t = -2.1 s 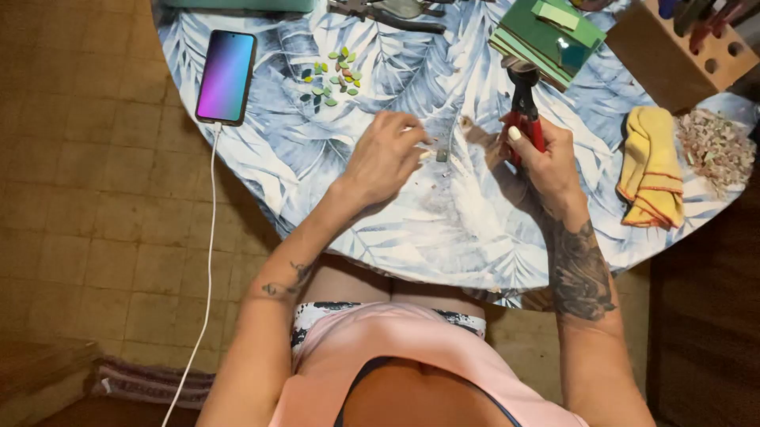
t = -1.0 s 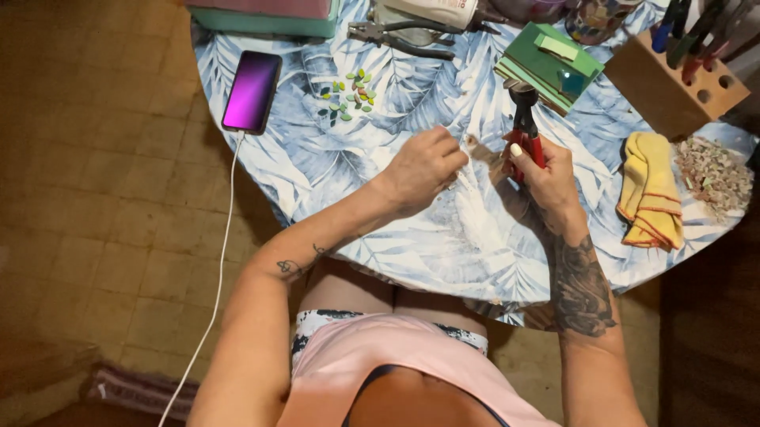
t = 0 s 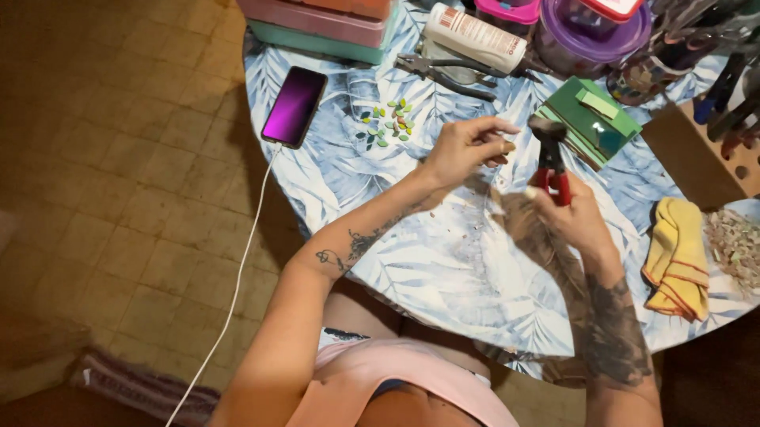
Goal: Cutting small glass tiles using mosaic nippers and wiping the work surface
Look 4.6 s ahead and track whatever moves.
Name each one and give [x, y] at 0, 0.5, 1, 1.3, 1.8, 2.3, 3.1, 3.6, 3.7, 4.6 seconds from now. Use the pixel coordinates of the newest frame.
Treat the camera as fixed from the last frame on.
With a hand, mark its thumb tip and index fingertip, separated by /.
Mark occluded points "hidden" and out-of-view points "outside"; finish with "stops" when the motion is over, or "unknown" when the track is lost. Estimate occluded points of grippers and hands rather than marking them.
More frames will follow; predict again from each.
red-handled mosaic nippers: [550, 164] [535, 173] [540, 172] [559, 166] [543, 176] [528, 179] [526, 185] stops
small teal glass tile: [508, 147] [494, 132] [494, 135] [506, 186] [487, 142] [490, 144] [496, 156] stops
left hand: [511, 148]/[517, 129] [482, 135]/[498, 120] [487, 151]/[497, 125] [508, 191]/[510, 184] [484, 138]/[490, 126] [489, 141]/[493, 131] [492, 150]/[503, 143] [491, 150]/[503, 146] [492, 144]/[502, 142] [497, 154]/[493, 162]
right hand: [534, 195]/[540, 181] [538, 206]/[540, 175] [543, 203]/[547, 170] [554, 198]/[563, 167] [543, 205]/[546, 173] [533, 205]/[538, 177] [534, 212]/[537, 178] [534, 214]/[534, 180] stops

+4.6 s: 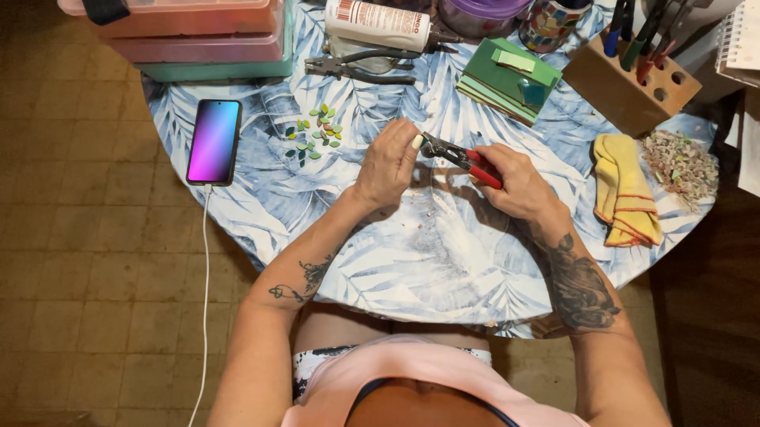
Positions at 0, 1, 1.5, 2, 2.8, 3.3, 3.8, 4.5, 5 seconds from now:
red-handled mosaic nippers: [462, 159] [459, 164] [462, 161] [461, 162] [461, 166] [461, 167] [460, 167] [460, 168] [478, 149]
small teal glass tile: [422, 142] [416, 150] [421, 146] [420, 147] [418, 154] [416, 155] [416, 155] [418, 158] [423, 166]
left hand: [418, 139]/[419, 147] [415, 148]/[413, 153] [418, 144]/[414, 154] [416, 142]/[413, 156] [412, 150]/[417, 156] [411, 149]/[410, 161] [412, 152]/[416, 159] [414, 155]/[411, 164] [424, 156]/[413, 170]

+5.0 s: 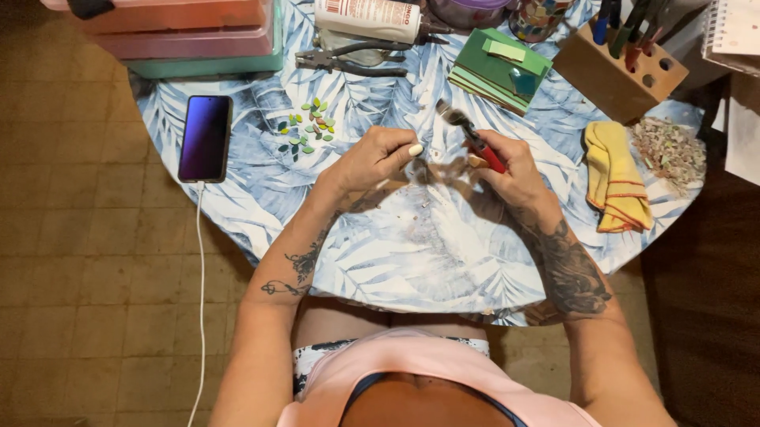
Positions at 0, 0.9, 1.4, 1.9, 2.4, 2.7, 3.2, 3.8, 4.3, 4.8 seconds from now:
red-handled mosaic nippers: [473, 138] [467, 146] [449, 169] [448, 171] [453, 161] [455, 157] stops
small teal glass tile: [418, 155] [406, 147] [402, 160] [402, 161] [407, 147] [414, 142] stops
left hand: [419, 146]/[408, 160] [404, 135]/[396, 149] [405, 147]/[397, 158] [405, 149]/[395, 158] [402, 129]/[397, 149] [411, 133]/[404, 149] [412, 133]/[409, 148] [413, 136]/[409, 149] [411, 133]/[407, 146] [409, 130]/[407, 146]
right hand: [472, 168]/[465, 142] [470, 178]/[463, 145] [468, 196]/[450, 162] [468, 196]/[450, 164] [470, 189]/[457, 157] [473, 184]/[461, 151] [474, 183]/[462, 150] [477, 180]/[467, 153] [472, 182]/[462, 151] [478, 183]/[466, 157]

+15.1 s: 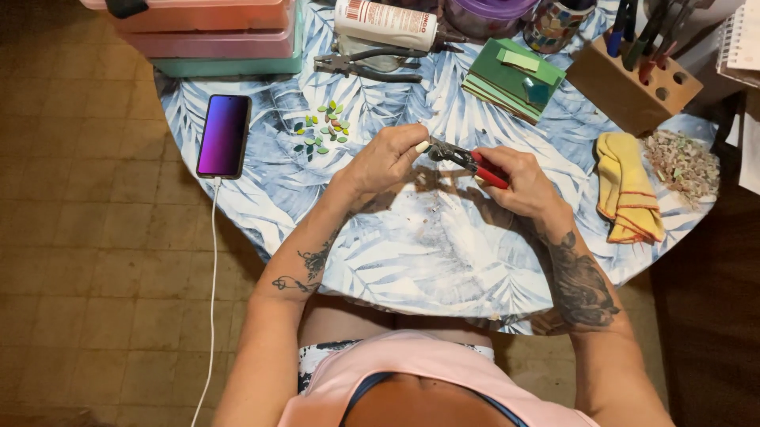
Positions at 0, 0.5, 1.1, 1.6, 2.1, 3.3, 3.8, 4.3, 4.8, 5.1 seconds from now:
left hand: [421, 145]/[431, 148] [421, 149]/[435, 151] [424, 132]/[422, 150] [426, 132]/[423, 148] [426, 134]/[427, 149] [430, 136]/[422, 150] [426, 131]/[421, 150] stops

